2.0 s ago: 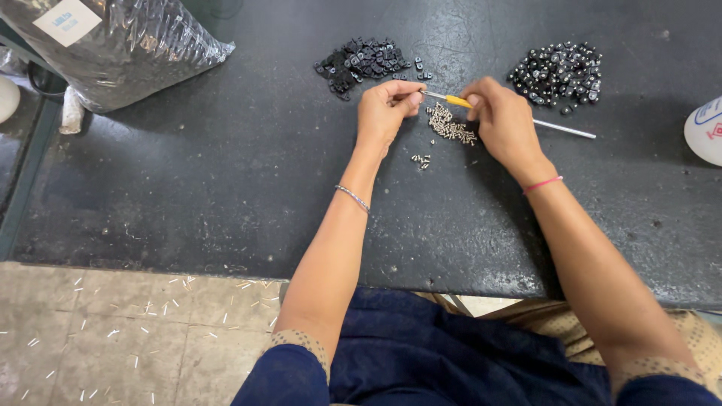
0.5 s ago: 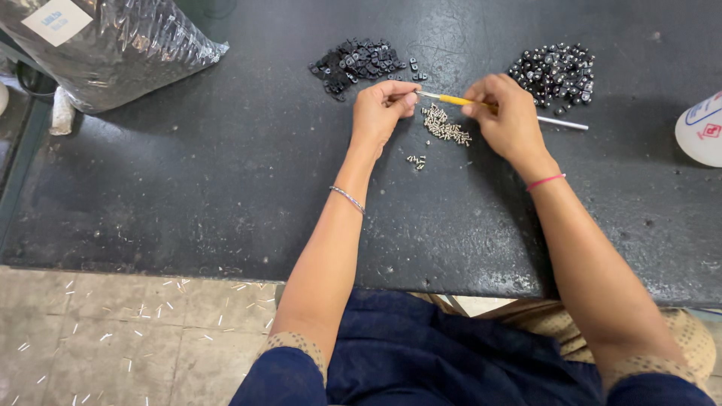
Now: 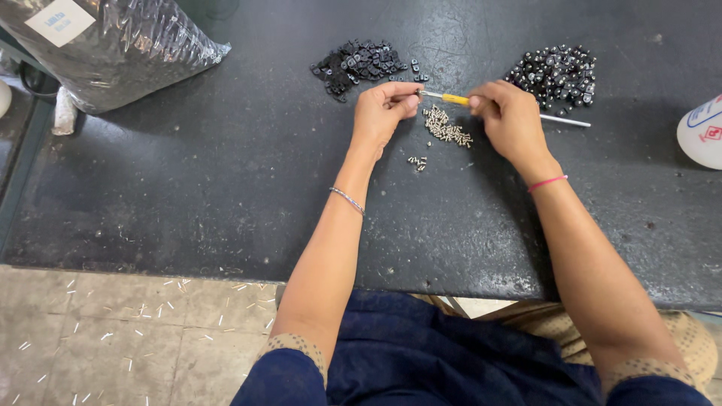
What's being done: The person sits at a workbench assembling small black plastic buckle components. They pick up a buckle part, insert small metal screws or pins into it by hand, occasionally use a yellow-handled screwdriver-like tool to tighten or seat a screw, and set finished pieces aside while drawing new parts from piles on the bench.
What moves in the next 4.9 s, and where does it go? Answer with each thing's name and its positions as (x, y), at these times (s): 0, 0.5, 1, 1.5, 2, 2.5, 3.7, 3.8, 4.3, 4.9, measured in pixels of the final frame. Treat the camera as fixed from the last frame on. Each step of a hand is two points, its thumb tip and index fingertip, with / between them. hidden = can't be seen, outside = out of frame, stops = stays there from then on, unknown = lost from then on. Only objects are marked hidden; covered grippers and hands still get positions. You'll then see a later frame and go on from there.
small black plastic buckle piece: (417, 91) (418, 90) (411, 87) (414, 90) (413, 89) (416, 89) (411, 84) (413, 85) (403, 80) (411, 88)
left hand: (417, 99)/(420, 85) (414, 98)/(419, 84) (407, 89)/(411, 78) (411, 95)/(414, 85) (411, 93)/(414, 84) (413, 92)/(416, 82) (408, 86)/(411, 74) (412, 89)/(417, 77) (402, 83)/(405, 72) (409, 91)/(412, 80)
right hand: (474, 100)/(471, 97) (475, 98)/(471, 94) (465, 108)/(470, 97) (467, 108)/(469, 98) (473, 103)/(470, 100) (480, 105)/(470, 101) (462, 109)/(469, 99) (472, 97)/(468, 102) (460, 104)/(463, 91) (463, 107)/(461, 97)

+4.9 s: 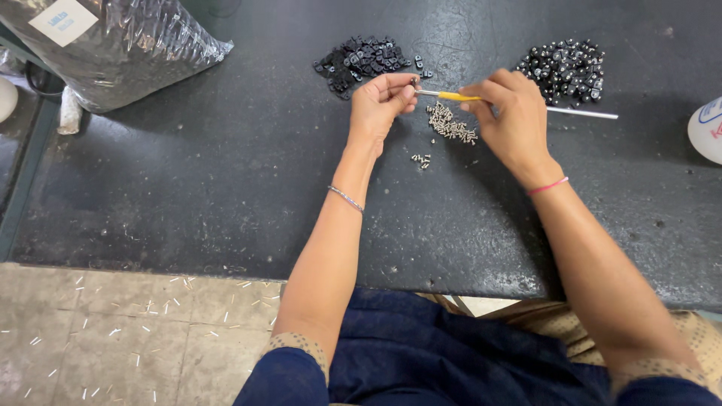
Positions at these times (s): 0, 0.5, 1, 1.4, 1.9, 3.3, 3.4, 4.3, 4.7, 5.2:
yellow-handled metal screwdriver tool: (516, 105) (510, 111) (535, 122) stops
left hand: (413, 88)/(415, 77) (415, 87)/(418, 77) (408, 79)/(417, 71) (423, 85)/(432, 80) (429, 88)/(438, 87) (389, 78)/(388, 71) (396, 83)/(393, 76) (427, 87)/(424, 77) (437, 94)/(436, 79) (450, 93)/(448, 87)
right hand: (467, 104)/(466, 93) (467, 107)/(472, 99) (495, 99)/(503, 93) (471, 100)/(470, 92) (459, 104)/(460, 93) (532, 84)/(517, 74) (536, 82)/(524, 71) (469, 127)/(466, 118) (465, 103)/(466, 97) (462, 99)/(467, 91)

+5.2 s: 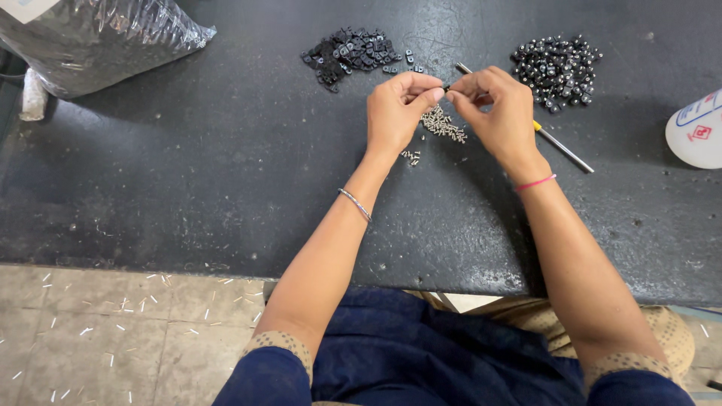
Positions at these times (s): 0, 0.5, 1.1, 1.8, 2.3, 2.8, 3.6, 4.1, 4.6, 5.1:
small black plastic buckle piece: (444, 89) (446, 91) (447, 85) (415, 70) (411, 69) (433, 83) (448, 93) (450, 101) stops
left hand: (440, 90)/(438, 83) (441, 92)/(441, 86) (437, 87)/(438, 78) (416, 76)/(424, 63) (412, 76)/(415, 71) (427, 90)/(429, 79) (444, 97)/(443, 93) (445, 104)/(444, 100) (443, 100)/(441, 95) (450, 103)/(448, 99)
right hand: (452, 95)/(457, 88) (454, 93)/(451, 81) (457, 99)/(456, 82) (448, 122)/(447, 110) (447, 120)/(449, 112) (461, 93)/(464, 88) (455, 96)/(460, 90) (454, 105)/(454, 97) (454, 100)/(454, 91) (456, 94)/(464, 94)

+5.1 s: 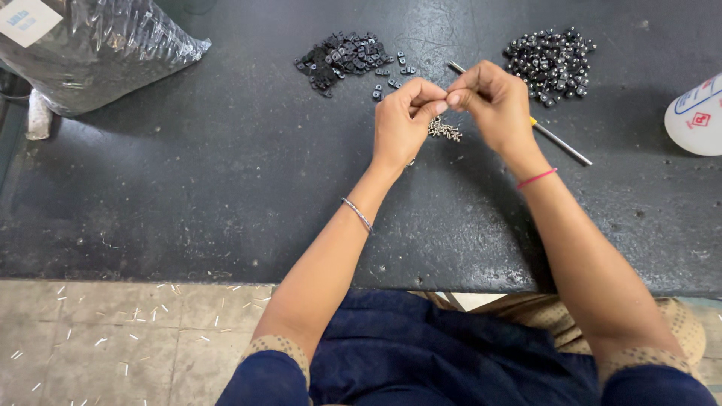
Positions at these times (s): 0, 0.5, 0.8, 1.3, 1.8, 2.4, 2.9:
left hand: (444, 102)/(442, 98) (445, 103)/(442, 98) (442, 100)/(439, 96) (442, 103)/(440, 101) (446, 100)/(444, 91) (383, 80)/(388, 62) (395, 78)/(396, 74)
right hand: (450, 92)/(457, 92) (448, 94)/(460, 94) (448, 90)/(455, 90) (450, 94)/(456, 92) (454, 87)/(461, 87) (520, 61)/(514, 56) (444, 109)/(441, 97)

